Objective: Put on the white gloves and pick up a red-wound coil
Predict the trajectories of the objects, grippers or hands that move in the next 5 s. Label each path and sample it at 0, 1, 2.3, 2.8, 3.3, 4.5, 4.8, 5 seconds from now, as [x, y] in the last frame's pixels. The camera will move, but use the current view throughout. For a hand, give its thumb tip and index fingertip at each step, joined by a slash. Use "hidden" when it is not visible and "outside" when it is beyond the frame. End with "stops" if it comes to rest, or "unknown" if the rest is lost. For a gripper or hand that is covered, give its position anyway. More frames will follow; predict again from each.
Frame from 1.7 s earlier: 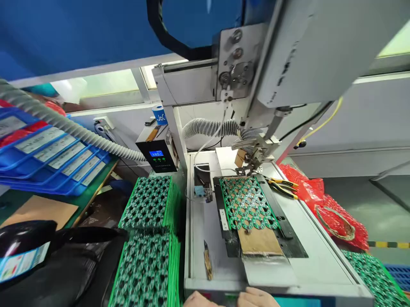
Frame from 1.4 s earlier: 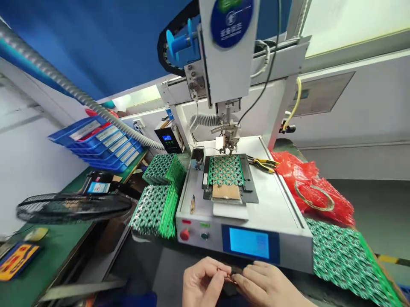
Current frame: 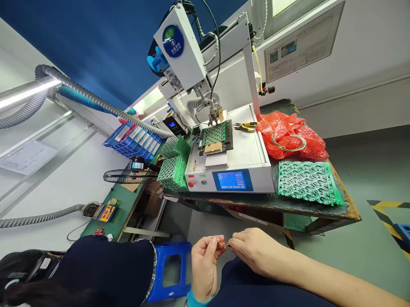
twisted copper wire bundle: [222, 244] [221, 254] [212, 219] hidden hidden outside outside outside
yellow-and-black long-nose pliers: [246, 125] [246, 125] [246, 125] [240, 126] [246, 122] [186, 291] [166, 283] [150, 280]
small yellow-handled wire cutters: [244, 129] [244, 129] [244, 129] [247, 130] [250, 131] [189, 304] [166, 294] outside
left hand: [216, 237]/[219, 239] [215, 248]/[217, 248] [206, 213]/[212, 218] unknown
right hand: [233, 248]/[238, 254] [231, 254]/[239, 262] [224, 209]/[224, 203] [237, 129]/[241, 127] [244, 126]/[250, 133] outside [163, 306]/[174, 302] [146, 301]/[163, 296]

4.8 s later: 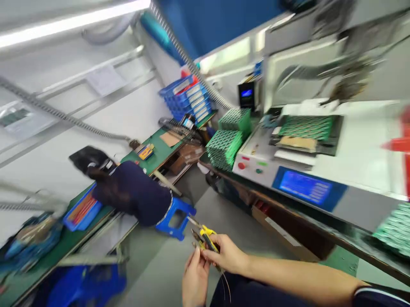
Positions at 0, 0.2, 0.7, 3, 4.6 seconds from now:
twisted copper wire bundle: [210, 261] [185, 255] outside hidden hidden
yellow-and-black long-nose pliers: [206, 236] [184, 223] [119, 284] hidden hidden
small yellow-handled wire cutters: [201, 243] [177, 248] outside outside hidden
left hand: [198, 242]/[198, 242] [173, 246]/[174, 251] outside outside outside
right hand: [201, 252]/[209, 254] [181, 236]/[193, 241] [117, 303]/[134, 295] unknown

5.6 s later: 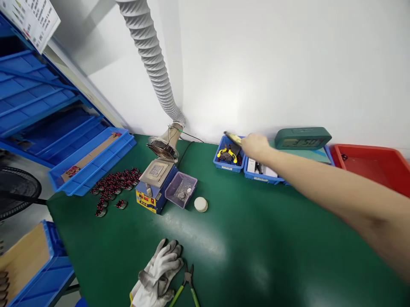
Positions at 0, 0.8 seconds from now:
left hand: [178, 292]/[183, 262] outside

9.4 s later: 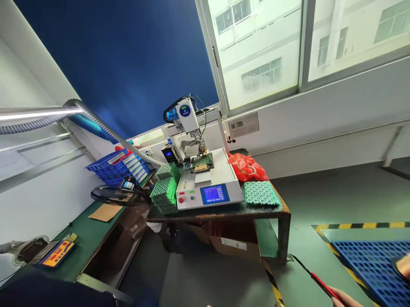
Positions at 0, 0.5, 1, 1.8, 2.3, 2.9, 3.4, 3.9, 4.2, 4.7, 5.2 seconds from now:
long red-handled metal tool: hidden hidden [291, 164] [222, 149] [209, 153] [210, 153] [214, 149] [208, 146] [209, 147] stops

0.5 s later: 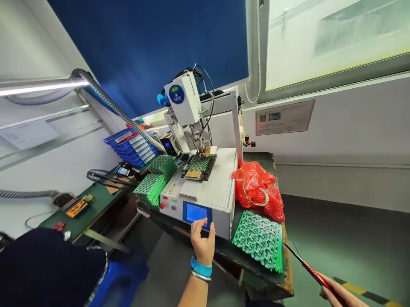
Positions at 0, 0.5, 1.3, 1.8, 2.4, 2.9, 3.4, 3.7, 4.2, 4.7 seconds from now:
long red-handled metal tool: hidden [335, 218] [229, 155] [212, 155] [213, 155] [218, 152] [210, 147] [209, 149] stops
left hand: [209, 223]/[208, 220] [261, 222]/[256, 222] [256, 202]/[249, 207] unknown

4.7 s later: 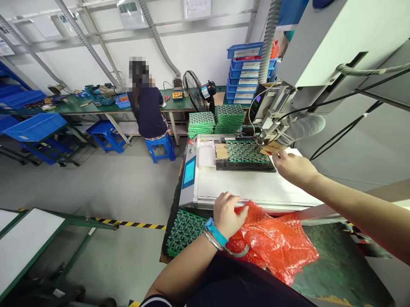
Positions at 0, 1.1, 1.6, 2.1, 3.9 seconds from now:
long red-handled metal tool: [269, 153] [276, 152] [275, 154] [282, 154] [299, 172]
left hand: [244, 206]/[243, 201] [249, 203]/[247, 199] [249, 194]/[248, 189] [270, 152]/[266, 150] [260, 137]/[258, 140]
right hand: [281, 160]/[277, 157] [283, 160]/[275, 154] [282, 162]/[275, 156] [293, 161]/[284, 156] [308, 181]/[295, 171]

